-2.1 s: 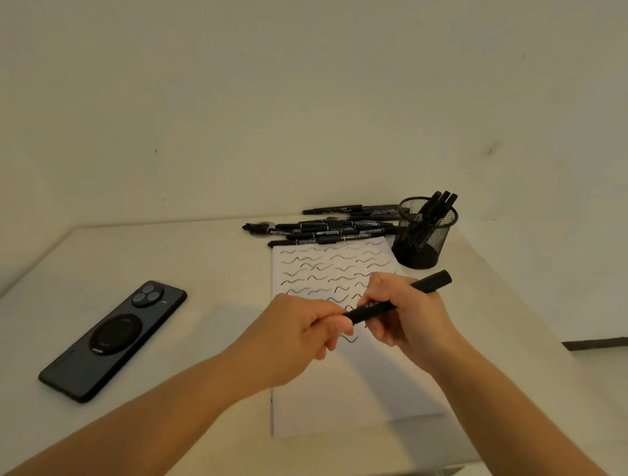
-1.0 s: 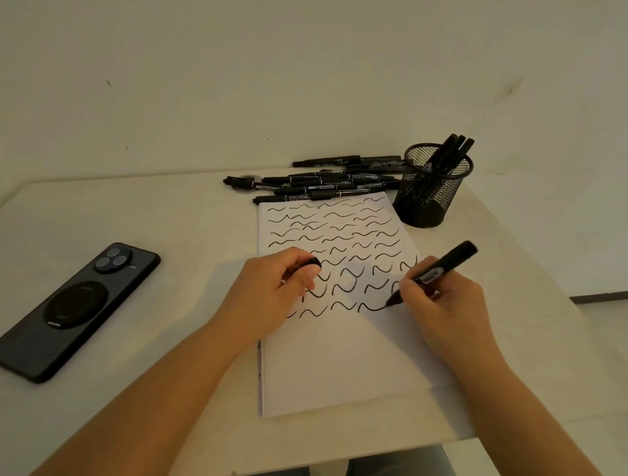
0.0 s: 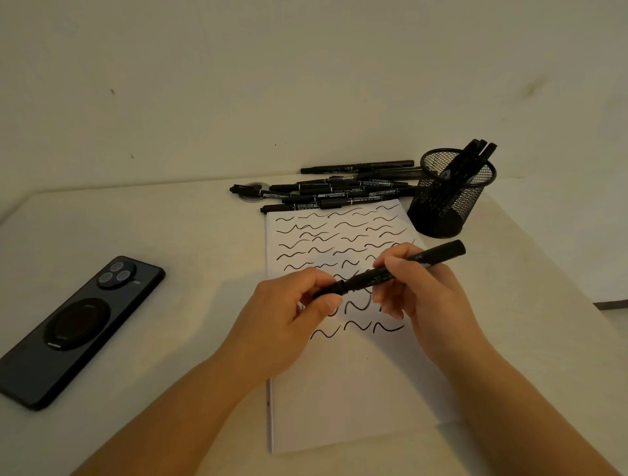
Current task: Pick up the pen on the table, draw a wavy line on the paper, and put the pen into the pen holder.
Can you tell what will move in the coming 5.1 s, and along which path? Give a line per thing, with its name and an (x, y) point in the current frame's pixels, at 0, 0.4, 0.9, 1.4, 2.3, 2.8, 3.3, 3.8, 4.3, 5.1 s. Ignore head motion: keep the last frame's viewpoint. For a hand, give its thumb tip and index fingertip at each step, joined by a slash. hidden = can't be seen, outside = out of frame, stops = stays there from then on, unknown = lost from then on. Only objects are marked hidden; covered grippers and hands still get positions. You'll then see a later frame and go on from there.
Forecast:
thick black marker: (394, 270) (401, 289) (422, 310) (362, 271) (518, 96) (479, 151) (460, 165) hidden hidden hidden
thick black marker: (357, 167) (357, 167) (357, 167) (357, 167) (357, 167) (364, 170) (363, 169) (414, 175) (426, 280) (474, 289)
left hand: (342, 297)/(351, 293) (357, 305)/(362, 316) (358, 318)/(371, 347) (318, 266)/(324, 273) (331, 150)/(332, 151) (321, 166)/(319, 165) (319, 169)/(313, 168) (384, 188)/(395, 181) (380, 300)/(366, 292) (343, 290)/(347, 303)
right hand: (379, 257)/(377, 270) (383, 267)/(374, 297) (392, 292)/(378, 324) (391, 256)/(392, 273) (495, 96)/(526, 62) (469, 141)/(492, 114) (452, 156)/(457, 135) (423, 180)/(424, 170) (404, 262)/(397, 290) (451, 289)/(450, 300)

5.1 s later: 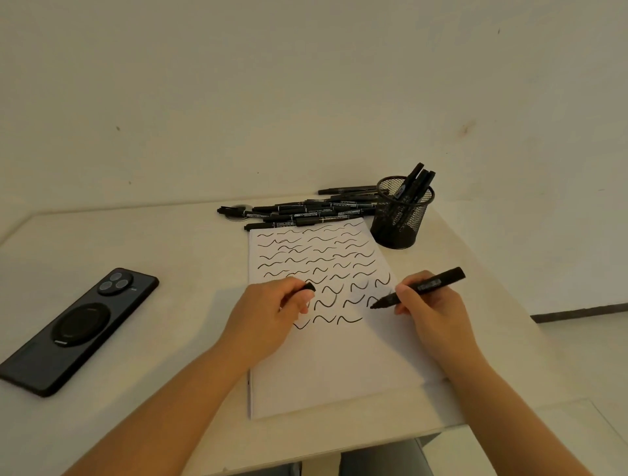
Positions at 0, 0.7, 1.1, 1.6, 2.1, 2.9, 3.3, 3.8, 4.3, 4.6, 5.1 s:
thick black marker: (419, 288) (421, 274) (378, 268) (351, 280) (350, 282) (324, 268) (351, 221) (435, 175) (417, 197) (415, 196) hidden
thick black marker: (351, 189) (351, 189) (351, 189) (351, 189) (351, 189) (351, 189) (351, 189) (351, 189) (356, 188) (356, 188) (361, 181)
left hand: (310, 288)/(315, 299) (312, 293)/(316, 304) (310, 293)/(316, 296) (314, 298)/(321, 306) (308, 300)/(317, 316) (278, 259)/(285, 264) (350, 201)/(347, 204) (326, 184)/(324, 184) (333, 187)/(332, 190) (329, 192)/(326, 193) (312, 187)/(311, 185)
right hand: (397, 286)/(395, 293) (393, 268)/(394, 267) (365, 254)/(362, 263) (344, 266)/(343, 277) (338, 270)/(337, 283) (342, 273)/(342, 264) (341, 226)/(338, 216) (433, 167)/(455, 132) (415, 189)/(415, 172) (414, 187)/(412, 173) (417, 189)/(425, 165)

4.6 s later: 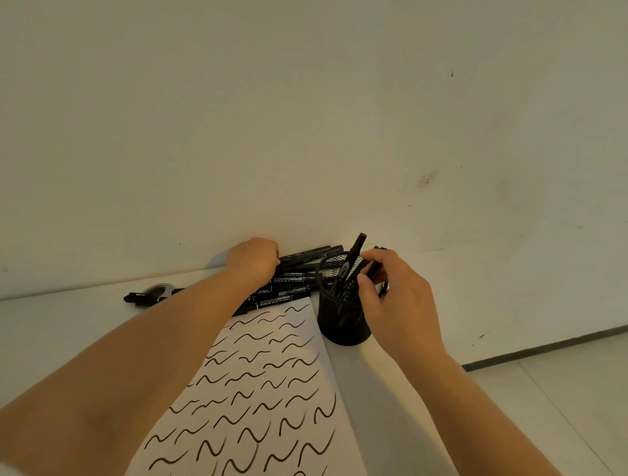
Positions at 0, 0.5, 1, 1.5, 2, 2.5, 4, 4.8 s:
thick black marker: (302, 254) (299, 258) (299, 258) (306, 256) (277, 245) outside outside outside
left hand: (273, 257)/(272, 255) (245, 259)/(246, 255) (253, 258)/(276, 253) (288, 255)/(282, 256) (272, 251)/(266, 245) (186, 445)/(216, 418) outside outside
right hand: (360, 273)/(358, 254) (359, 287)/(367, 254) (357, 307)/(359, 282) (343, 307)/(345, 284) (319, 320)/(310, 312) (260, 416)/(233, 454) (180, 456)/outside outside

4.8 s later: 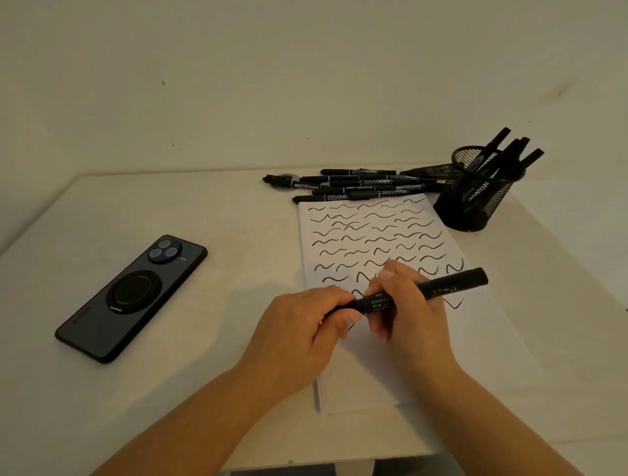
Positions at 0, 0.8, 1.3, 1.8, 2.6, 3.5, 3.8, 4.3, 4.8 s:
thick black marker: (410, 293) (422, 332) (399, 295) (382, 286) (524, 123) (526, 144) hidden hidden hidden
thick black marker: (430, 171) (430, 171) (430, 171) (430, 171) (430, 171) (437, 167) (430, 158) (432, 146) (424, 261)
left hand: (358, 304)/(358, 314) (364, 324)/(359, 360) (342, 301)/(358, 300) (343, 296)/(353, 289) (410, 119)/(411, 121) (412, 172)/(408, 168) (409, 164)/(402, 163) (396, 170)/(391, 164) (373, 279)/(354, 288)
right hand: (379, 277)/(373, 307) (367, 301)/(372, 332) (378, 274)/(379, 299) (403, 251)/(399, 281) (502, 130)/(504, 112) (504, 154)/(531, 120) (497, 165)/(502, 143) (460, 167)/(461, 159) (394, 246)/(383, 268)

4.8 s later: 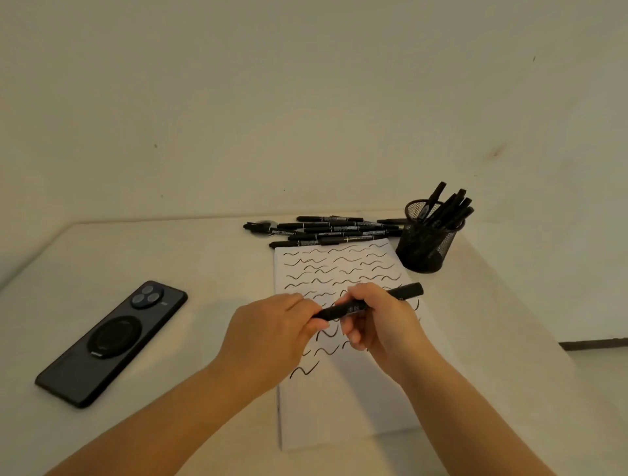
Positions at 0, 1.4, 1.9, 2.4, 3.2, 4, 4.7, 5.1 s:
thick black marker: (368, 302) (382, 341) (370, 301) (346, 315) (362, 341) (333, 290) (447, 173) (441, 191)
left hand: (325, 319)/(313, 327) (299, 322)/(312, 333) (304, 332)/(309, 333) (313, 329)/(311, 332) (317, 347)/(324, 356) (318, 279)/(319, 279) (298, 211)/(300, 210) (302, 221)/(301, 219)
right hand: (347, 288)/(335, 308) (354, 342)/(357, 359) (351, 293)/(348, 302) (335, 306)/(330, 320) (343, 326)/(338, 354) (330, 307)/(325, 288) (435, 178)/(456, 145) (426, 202)/(440, 164)

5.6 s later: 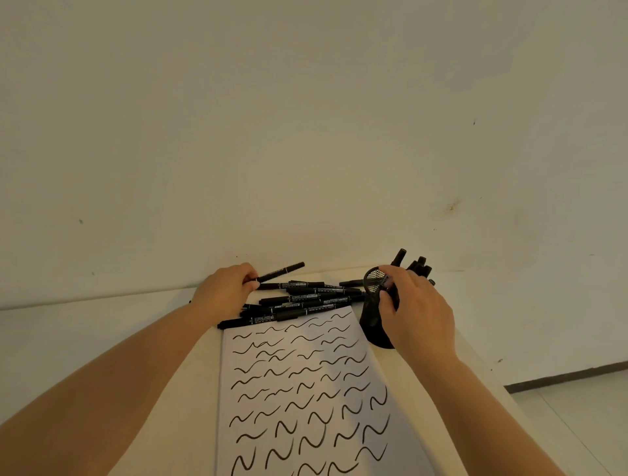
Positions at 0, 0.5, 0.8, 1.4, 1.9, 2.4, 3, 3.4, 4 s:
slim black twin-tip marker: (275, 274) (345, 350) (338, 409) (390, 433) (394, 449) (400, 445) (376, 455) (352, 467) outside
left hand: (256, 277)/(255, 276) (313, 376)/(327, 383) (285, 449)/(297, 442) (240, 432)/outside (269, 450)/(276, 458) (265, 443)/(274, 452) (272, 467)/(283, 455) outside outside
right hand: (385, 289)/(383, 264) (327, 342)/(317, 353) (305, 400)/(287, 435) (358, 431)/(363, 454) (360, 456)/outside (369, 432)/(366, 462) (356, 440)/(348, 471) (328, 464)/outside outside

